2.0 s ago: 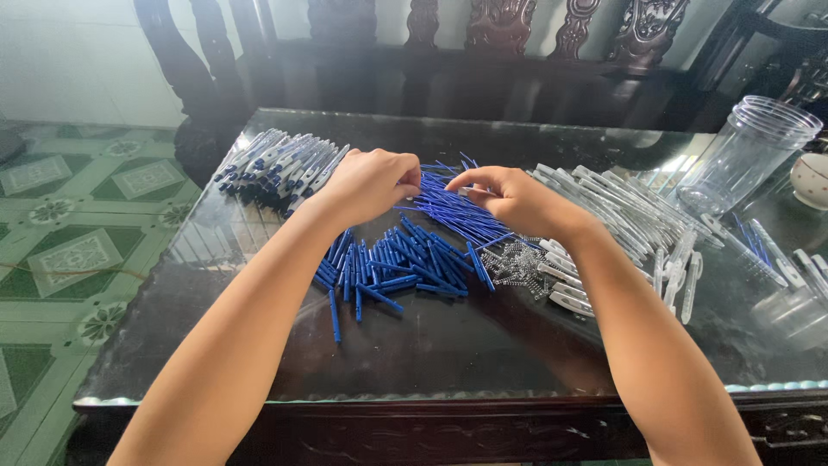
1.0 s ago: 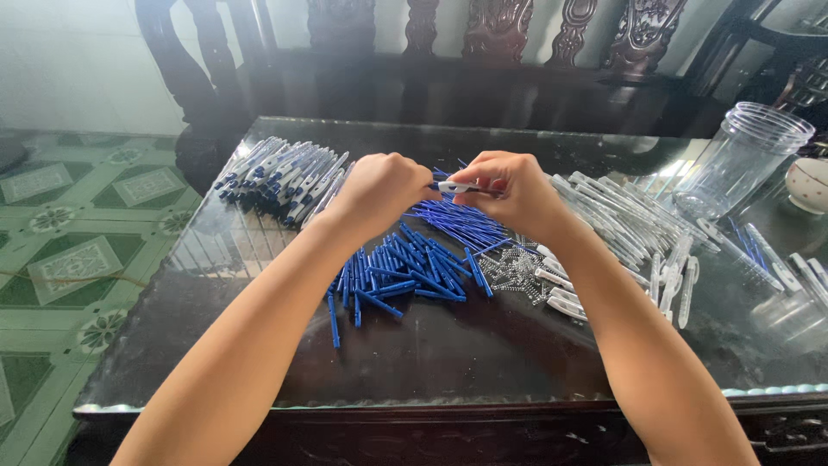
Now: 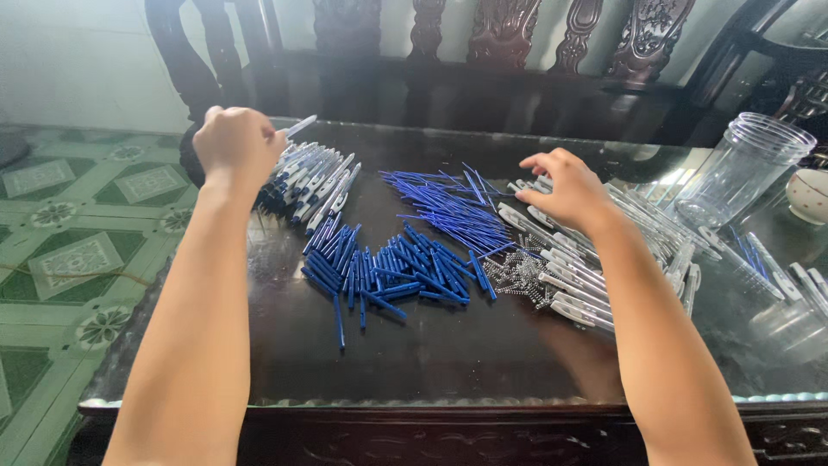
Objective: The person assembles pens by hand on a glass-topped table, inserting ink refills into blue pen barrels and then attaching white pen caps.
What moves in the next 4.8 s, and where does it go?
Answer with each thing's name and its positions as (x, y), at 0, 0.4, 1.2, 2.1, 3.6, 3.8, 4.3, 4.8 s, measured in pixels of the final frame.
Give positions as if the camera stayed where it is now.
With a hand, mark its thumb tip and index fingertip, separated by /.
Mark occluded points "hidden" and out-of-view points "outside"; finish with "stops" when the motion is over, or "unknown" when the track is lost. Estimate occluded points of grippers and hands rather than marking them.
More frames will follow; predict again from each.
white pen cap: (299, 126) (269, 148) hidden hidden hidden hidden hidden hidden
white pen cap: hidden (524, 196) (515, 192) (497, 205) (472, 163) (495, 161) (470, 211) (481, 203)
left hand: (280, 140)/(271, 143) (261, 155)/(252, 158) (331, 125)/(323, 128) (420, 167)/(414, 171) (452, 172)/(433, 202) (417, 198)/(409, 201) (404, 239)/(412, 234) (423, 240)/(416, 232)
right hand: (522, 198)/(523, 168) (526, 225)/(537, 208) (535, 214)/(537, 214) (513, 232)/(513, 235) (479, 171)/(466, 170) (463, 182)/(488, 192) (467, 228)/(475, 224) (479, 220)/(482, 220)

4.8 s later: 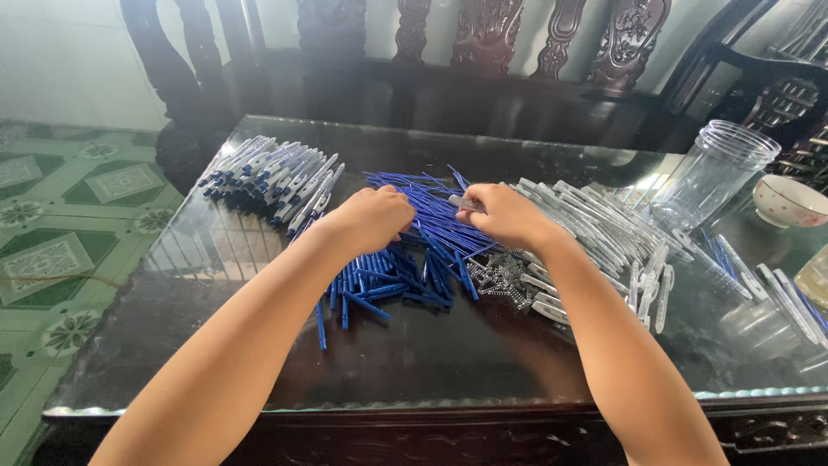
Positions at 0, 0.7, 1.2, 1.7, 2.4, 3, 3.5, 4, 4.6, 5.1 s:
white pen cap: (466, 205) (470, 193) (472, 191) (469, 190) (465, 176) (466, 189) (467, 181) (464, 178) (458, 176) (452, 183)
blue pen barrel: hidden (392, 185) (408, 149) (410, 156) (415, 153) (367, 129) (376, 135) (428, 169) (421, 175) (413, 182)
thin blue ink refill: hidden hidden hidden (434, 181) (441, 180) (430, 158) (430, 165) hidden hidden hidden
left hand: (408, 241)/(401, 233) (389, 193)/(399, 190) (406, 169)/(408, 149) (413, 166)/(413, 156) (425, 160)/(419, 151) (395, 131)/(377, 116) (400, 143)/(386, 123) (416, 160)/(427, 138) (410, 173)/(409, 175) (414, 187)/(411, 181)
right hand: (464, 221)/(467, 221) (456, 209)/(454, 212) (454, 207)/(453, 208) (452, 204)/(453, 206) (447, 192)/(448, 191) (466, 179)/(449, 177) (460, 190)/(446, 171) (447, 189)/(446, 169) (458, 187)/(449, 169) (450, 191)/(438, 177)

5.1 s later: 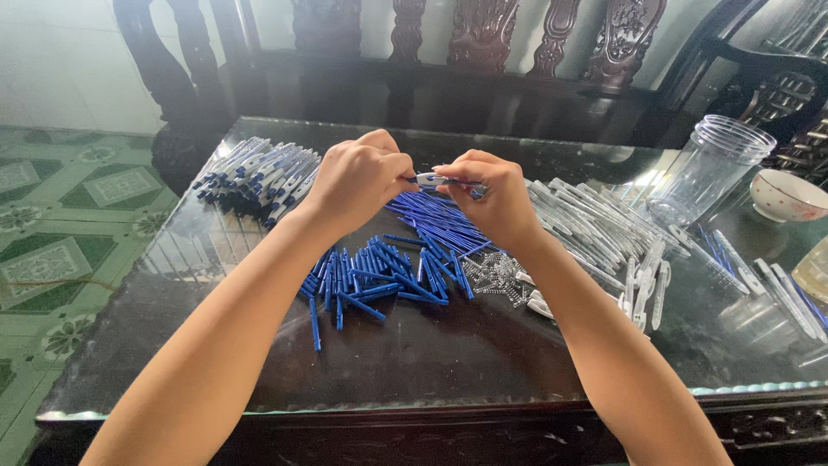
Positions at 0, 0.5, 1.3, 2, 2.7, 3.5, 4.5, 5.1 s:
white pen cap: (448, 180) (443, 180) (263, 116) (231, 146) hidden hidden hidden hidden
white pen cap: hidden hidden hidden hidden (506, 189) (508, 167) (476, 177) (435, 174)
left hand: (410, 184)/(406, 179) (412, 186)/(403, 182) (235, 128)/(225, 136) (230, 146)/(218, 162) (219, 133)/(211, 149) (254, 95)/(245, 124) (349, 146)/(347, 156) (402, 173)/(411, 172)
right hand: (446, 188)/(434, 174) (446, 183)/(436, 176) (489, 192)/(492, 182) (509, 218)/(517, 208) (514, 214)/(525, 208) (528, 187)/(506, 198) (479, 198)/(475, 205) (443, 184)/(433, 181)

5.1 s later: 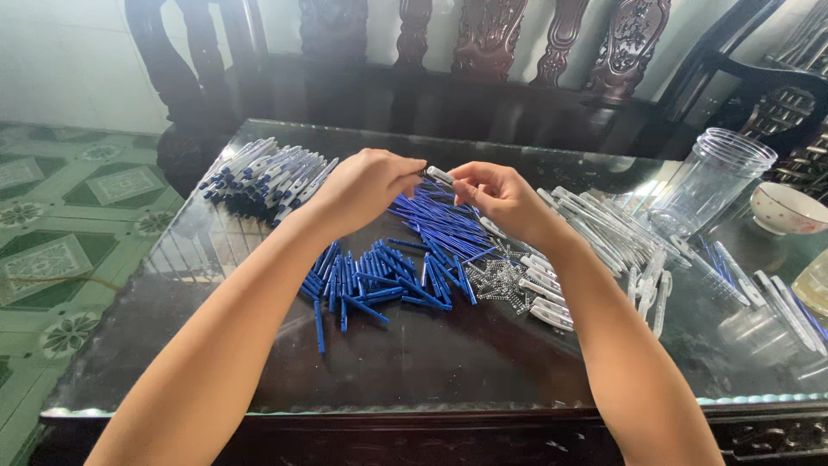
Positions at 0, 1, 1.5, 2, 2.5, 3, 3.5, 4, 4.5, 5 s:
white pen cap: (445, 179) (452, 198) (464, 165) (461, 199) (469, 198) (458, 202) (480, 183) (484, 190) (471, 185) (469, 183)
left hand: (413, 177)/(421, 176) (433, 195)/(435, 181) (419, 201)/(414, 197) (418, 220)/(415, 215) (403, 198)/(403, 198) (427, 200)/(416, 185) (405, 245)/(404, 237) (392, 162)/(401, 143) (401, 152)/(396, 145) (398, 142)/(388, 144)
right hand: (453, 188)/(443, 185) (449, 210)/(445, 193) (477, 173)/(462, 176) (461, 210)/(452, 204) (467, 207)/(456, 198) (447, 209)/(421, 190) (483, 192)/(461, 179) (478, 197)/(456, 184) (466, 191)/(445, 174) (469, 190)/(446, 171)

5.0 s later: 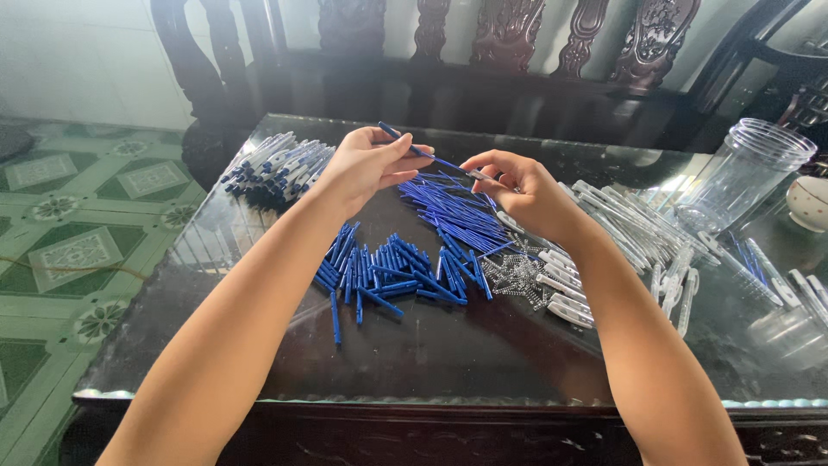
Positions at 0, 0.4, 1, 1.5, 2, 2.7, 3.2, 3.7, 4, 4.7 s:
white pen cap: (484, 177) (480, 174) (479, 175) (477, 173) (477, 173) (473, 180) (462, 187) (452, 173) (307, 113) hidden
blue pen barrel: (402, 138) (402, 138) (402, 135) (398, 132) (403, 137) (438, 175) (426, 184) hidden hidden hidden
left hand: (411, 136)/(402, 138) (416, 132)/(406, 136) (415, 130)/(404, 132) (409, 124)/(402, 129) (417, 132)/(404, 134) (440, 175)/(441, 183) (439, 192)/(432, 188) (427, 166)/(414, 174) (295, 120)/(266, 139) (308, 133)/(296, 135)
right hand: (483, 185)/(460, 165) (483, 182)/(463, 161) (482, 181)/(462, 161) (480, 180)/(460, 161) (481, 179)/(459, 160) (462, 188)/(458, 174) (458, 198)/(449, 184) (456, 200)/(457, 151) (532, 196)/(544, 181) (545, 218)/(556, 213)

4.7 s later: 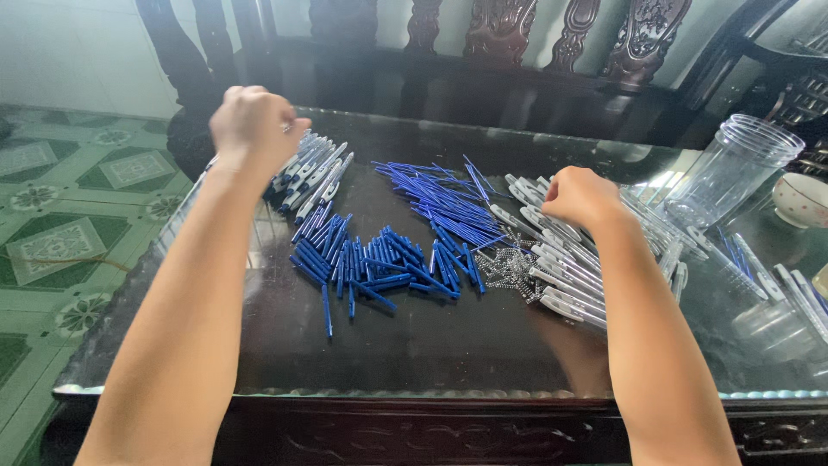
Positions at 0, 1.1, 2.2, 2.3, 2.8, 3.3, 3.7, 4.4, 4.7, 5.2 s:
white pen cap: (549, 186) (499, 179) (490, 183) (488, 181) (479, 183) (491, 158) (491, 151) (481, 148) (467, 159) (468, 194)
small metal spring: hidden hidden (470, 209) (473, 207) (475, 199) (479, 193) (472, 181) (469, 179) (459, 181) hidden
left hand: (302, 123)/(290, 125) (479, 253)/(482, 243) (462, 206)/(465, 200) (460, 200)/(466, 197) (469, 194)/(469, 192) (474, 195)/(479, 205) (460, 184)/(468, 187) (459, 181)/(467, 178) (448, 182)/(454, 190) (421, 177)/(428, 174)
right hand: (540, 211)/(551, 207) (506, 190)/(509, 195) (495, 194)/(496, 206) (494, 189)/(494, 202) (482, 203)/(478, 210) (487, 180)/(494, 189) (486, 176)/(493, 185) (479, 169)/(485, 176) (464, 184)/(472, 190) (480, 210)/(475, 216)

